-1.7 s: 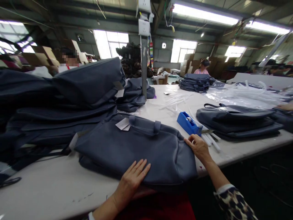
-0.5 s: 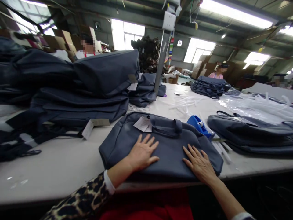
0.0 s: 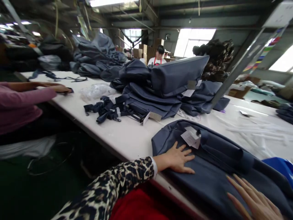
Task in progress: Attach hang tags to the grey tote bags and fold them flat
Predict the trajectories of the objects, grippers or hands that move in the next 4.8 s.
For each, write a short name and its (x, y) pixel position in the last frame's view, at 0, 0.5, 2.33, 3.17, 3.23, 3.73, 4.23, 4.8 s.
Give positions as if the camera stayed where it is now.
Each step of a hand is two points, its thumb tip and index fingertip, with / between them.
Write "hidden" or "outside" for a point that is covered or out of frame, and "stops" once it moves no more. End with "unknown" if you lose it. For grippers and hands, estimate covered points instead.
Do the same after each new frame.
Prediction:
grey tote bag: (220, 171) (224, 182) outside (197, 167) (195, 166) (189, 164) stops
left hand: (196, 174)/(196, 157) (182, 165)/(185, 153) (192, 118)/(197, 118) (218, 155)/(221, 147) (219, 164)/(223, 155) (209, 177)/(216, 163) unknown

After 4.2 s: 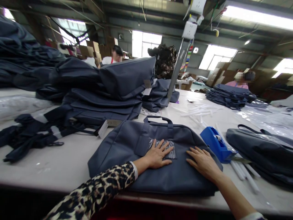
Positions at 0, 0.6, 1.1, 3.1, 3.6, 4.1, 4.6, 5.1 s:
grey tote bag: (156, 159) (158, 158) (159, 161) (150, 154) (150, 161) (156, 162) (160, 163) (166, 163)
right hand: (186, 157)/(185, 148) (165, 123)/(168, 118) (160, 133)/(158, 130) (152, 169)/(158, 161) (154, 173)/(155, 162) (165, 162)/(166, 148) (163, 163)/(163, 148) (153, 200)/(151, 175)

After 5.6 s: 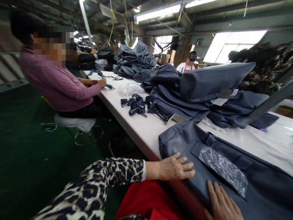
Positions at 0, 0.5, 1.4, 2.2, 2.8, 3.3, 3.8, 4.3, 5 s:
grey tote bag: (227, 177) (262, 180) outside (244, 185) (224, 174) (226, 184) (217, 171) stops
bunch of paper hang tags: hidden hidden (211, 129) (207, 132) (207, 132) (207, 132) (209, 137) (201, 132) (205, 138)
left hand: (185, 173)/(192, 172) (206, 192)/(219, 189) (228, 115)/(221, 114) (230, 210)/(233, 194) (219, 196)/(215, 184) (211, 194)/(216, 178) (202, 132)/(208, 124) (202, 128)/(196, 135) (210, 153)/(207, 145)
right hand: (209, 203)/(211, 184) (265, 182)/(257, 166) outside (216, 190)/(206, 178) unknown

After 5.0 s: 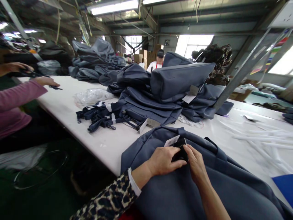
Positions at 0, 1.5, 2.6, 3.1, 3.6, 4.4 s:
grey tote bag: (192, 180) (192, 180) (198, 213) (216, 203) (210, 196) (200, 185)
bunch of paper hang tags: (178, 149) (180, 153) (185, 160) stops
left hand: (186, 164)/(183, 152) (177, 163)/(179, 153) (173, 217)/(188, 197) unknown
right hand: (184, 145)/(180, 146) (193, 161)/(191, 153) outside/(191, 208) outside/(210, 219) outside outside

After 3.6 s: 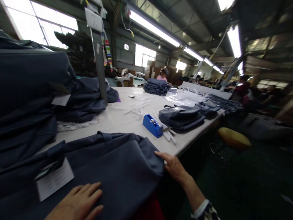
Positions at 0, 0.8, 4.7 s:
grey tote bag: (87, 180) (81, 180) (70, 151)
left hand: (102, 207)/(109, 191) (138, 184)/(141, 163) (53, 157)/(57, 159)
right hand: (165, 165)/(155, 153) (144, 143)/(141, 140) unknown

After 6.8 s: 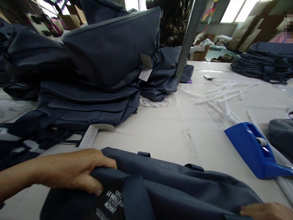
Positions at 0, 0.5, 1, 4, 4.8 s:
grey tote bag: hidden (158, 192) (156, 191) (178, 186) (199, 194)

